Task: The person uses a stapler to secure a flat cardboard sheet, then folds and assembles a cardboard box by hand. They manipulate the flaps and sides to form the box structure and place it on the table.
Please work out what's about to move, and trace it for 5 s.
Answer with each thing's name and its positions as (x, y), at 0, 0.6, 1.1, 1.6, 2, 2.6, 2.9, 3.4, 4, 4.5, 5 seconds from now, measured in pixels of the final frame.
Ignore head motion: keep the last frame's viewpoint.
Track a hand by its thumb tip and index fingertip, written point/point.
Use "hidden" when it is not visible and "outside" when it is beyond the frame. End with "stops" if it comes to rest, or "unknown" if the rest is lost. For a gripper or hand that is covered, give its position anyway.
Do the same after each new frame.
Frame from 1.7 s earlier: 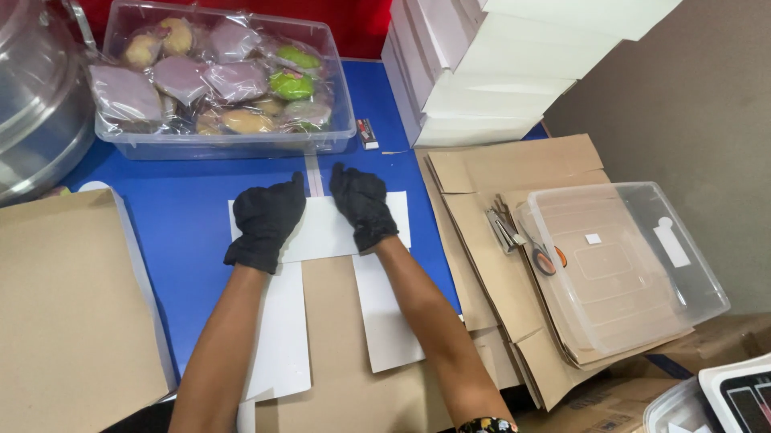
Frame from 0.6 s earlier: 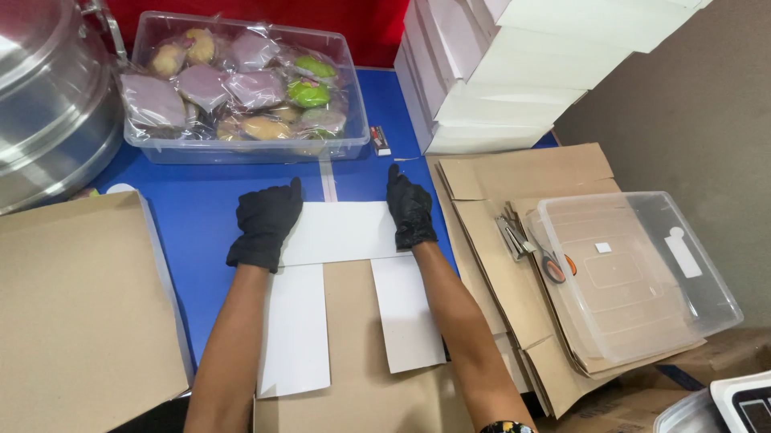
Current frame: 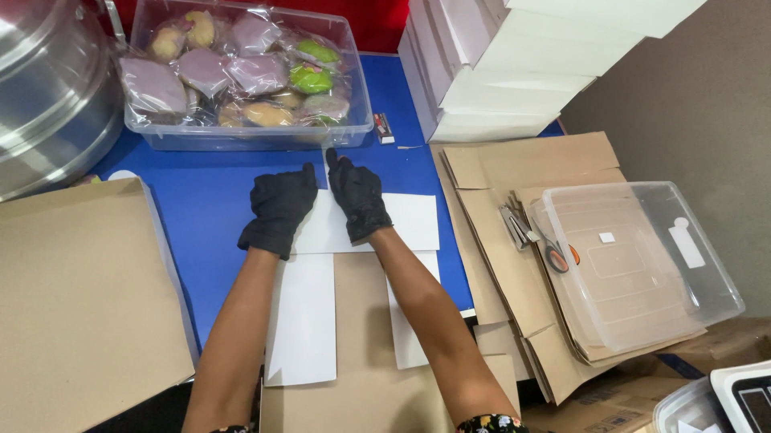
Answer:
white and brown cardboard box blank: (358, 284) (337, 276) (310, 258) (290, 202) (319, 205) (342, 230) (340, 236) (328, 249) (344, 252) (347, 249) (331, 257)
left hand: (312, 182)/(311, 172) (341, 180)/(318, 173) (265, 158)/(249, 169) (174, 109)/(166, 137) (205, 161)/(197, 174) (286, 197)/(312, 172) (301, 222)/(326, 193) (324, 199)/(314, 191) (335, 199)/(328, 173) (325, 204)/(323, 179) (317, 217)/(331, 184)
right hand: (326, 168)/(335, 162) (387, 155)/(390, 145) (390, 97)/(391, 103) (519, 101)/(526, 91) (443, 185)/(444, 167) (407, 168)/(427, 149) (426, 186)/(444, 170) (336, 191)/(335, 169) (354, 183)/(378, 156) (295, 229)/(325, 185) (342, 207)/(366, 179)

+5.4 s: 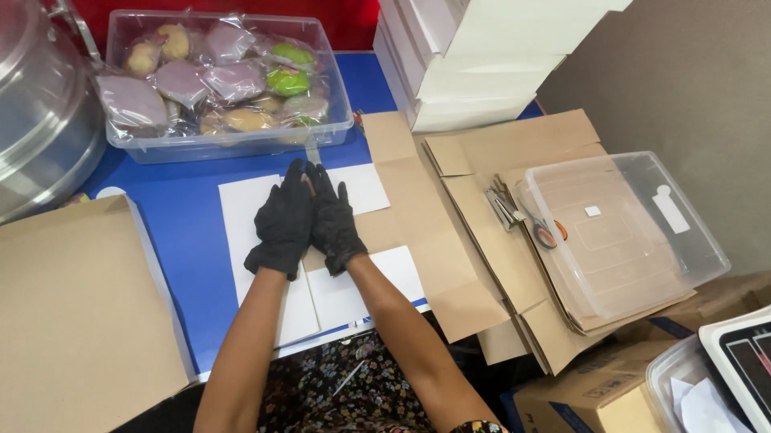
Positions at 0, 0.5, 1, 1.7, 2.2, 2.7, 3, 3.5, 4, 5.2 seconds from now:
white and brown cardboard box blank: (323, 241) (312, 249) (306, 246) (304, 248) (306, 247) (306, 249) (307, 248) (307, 252) stops
left hand: (305, 182)/(298, 159) (318, 183)/(295, 173) (331, 194)/(322, 173) (331, 204)/(330, 177) (335, 210)/(339, 186) (415, 278)/(405, 218) (414, 277)/(406, 217) (415, 280)/(406, 219) (418, 276)/(395, 211) (420, 267)/(395, 214)
right hand: (299, 208)/(304, 175) (313, 190)/(337, 167) (384, 223)/(385, 192) (471, 294)/(441, 286) (429, 267)/(440, 253) (424, 273)/(433, 255) (407, 215)/(413, 189) (388, 138)/(369, 111) (393, 195)/(394, 189) (429, 225)/(439, 215)

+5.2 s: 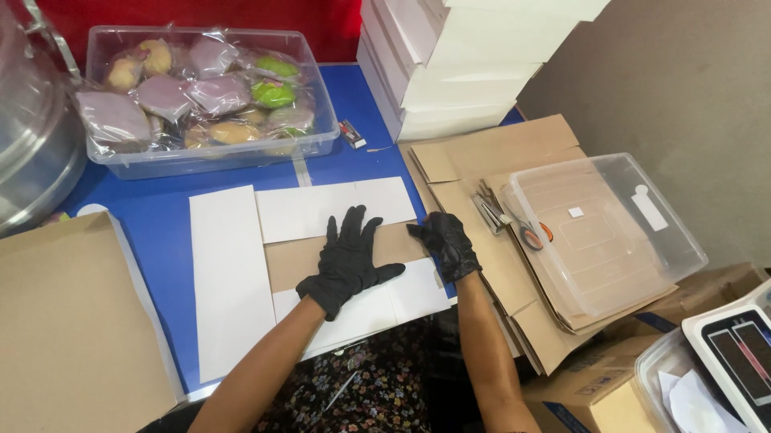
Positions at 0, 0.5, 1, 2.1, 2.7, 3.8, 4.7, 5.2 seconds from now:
white and brown cardboard box blank: (299, 261) (295, 265) (290, 273) (321, 281) (312, 290) (318, 268) (330, 298) (341, 294)
left hand: (404, 270)/(378, 220) (394, 261)/(378, 225) (340, 214)/(349, 208) (304, 204)/(293, 174) (285, 205)/(284, 182) (288, 195)/(278, 180) (317, 190)/(280, 209) (285, 189)/(267, 214)
right hand: (412, 230)/(422, 220) (398, 234)/(395, 227) (379, 244)/(373, 221) (346, 271)/(330, 233) (308, 265)/(293, 240) (353, 202)/(361, 198) (318, 197)/(336, 213) (350, 194)/(356, 197)

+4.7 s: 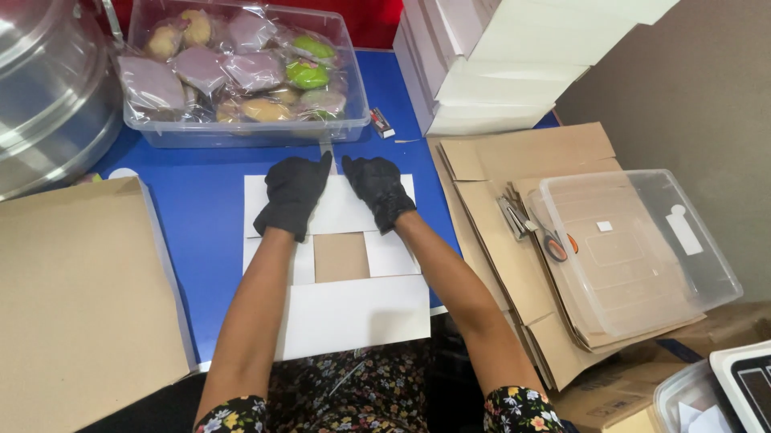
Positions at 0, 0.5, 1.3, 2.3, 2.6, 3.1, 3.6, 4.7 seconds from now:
white and brown cardboard box blank: (340, 260) (350, 257) (355, 244) (356, 249) (356, 257) (356, 255) (350, 259) (349, 235)
left hand: (337, 153)/(299, 169) (307, 147)/(287, 171) (342, 183)/(340, 159) (346, 207)/(359, 175) (317, 194)/(309, 163) (308, 195)/(306, 166) (335, 197)/(326, 167) (331, 193)/(331, 164)
right hand: (338, 157)/(353, 177) (369, 160)/(375, 165) (374, 154)/(380, 155) (349, 202)/(364, 166) (358, 198)/(381, 165) (372, 192)/(390, 165) (344, 198)/(366, 165) (379, 186)/(399, 160)

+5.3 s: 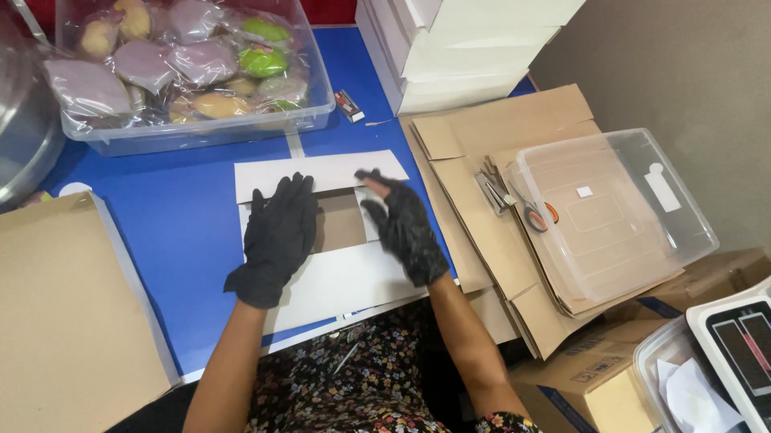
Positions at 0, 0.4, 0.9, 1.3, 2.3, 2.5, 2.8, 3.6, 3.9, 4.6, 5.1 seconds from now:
left hand: (313, 212)/(311, 179) (329, 251)/(313, 214) (318, 242)/(314, 223) (305, 202)/(296, 183) (289, 236)/(286, 215) (330, 276)/(328, 242) (306, 278)/(300, 240) (316, 194)/(304, 167) (314, 188)/(304, 164) (343, 273)/(332, 236) (289, 260)/(275, 222)
right hand: (353, 202)/(355, 177) (349, 265)/(354, 215) (361, 234)/(357, 201) (342, 191)/(349, 165) (346, 252)/(342, 215) (322, 293)/(318, 242) (348, 277)/(357, 227) (343, 180)/(346, 166) (338, 172)/(341, 142) (340, 276)/(337, 228) (379, 238)/(400, 193)

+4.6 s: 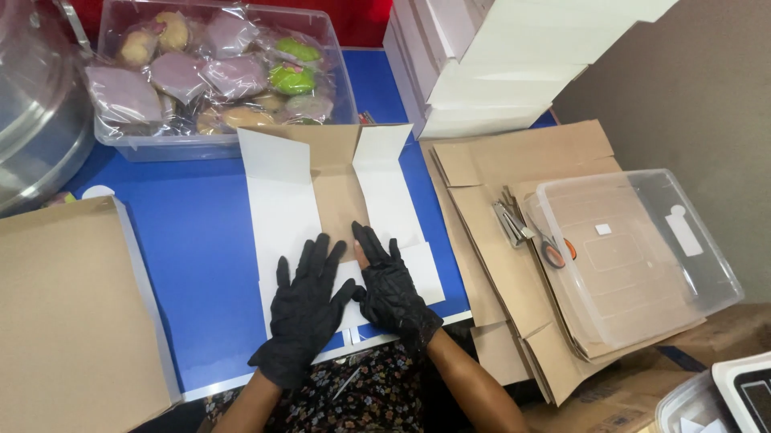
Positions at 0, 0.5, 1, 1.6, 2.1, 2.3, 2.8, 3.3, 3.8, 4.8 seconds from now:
white and brown cardboard box blank: (343, 242) (349, 231) (348, 229) (338, 257) (333, 255) (335, 254) (341, 265) (348, 262) (342, 254) (376, 254)
left hand: (354, 280)/(347, 241) (302, 262)/(292, 223) (331, 256)/(319, 216) (323, 246)/(306, 209) (322, 240)/(311, 202) (326, 238)/(316, 200) (333, 256)/(319, 222) (331, 251)/(313, 212) (326, 229)/(317, 212) (335, 275)/(312, 268)
right hand: (350, 282)/(351, 234) (391, 248)/(416, 205) (367, 254)/(385, 207) (352, 335)/(346, 298) (367, 261)/(367, 209) (359, 241)/(356, 208) (276, 227)/(266, 183) (309, 222)/(301, 199) (372, 230)/(366, 225) (492, 178)/(492, 183)

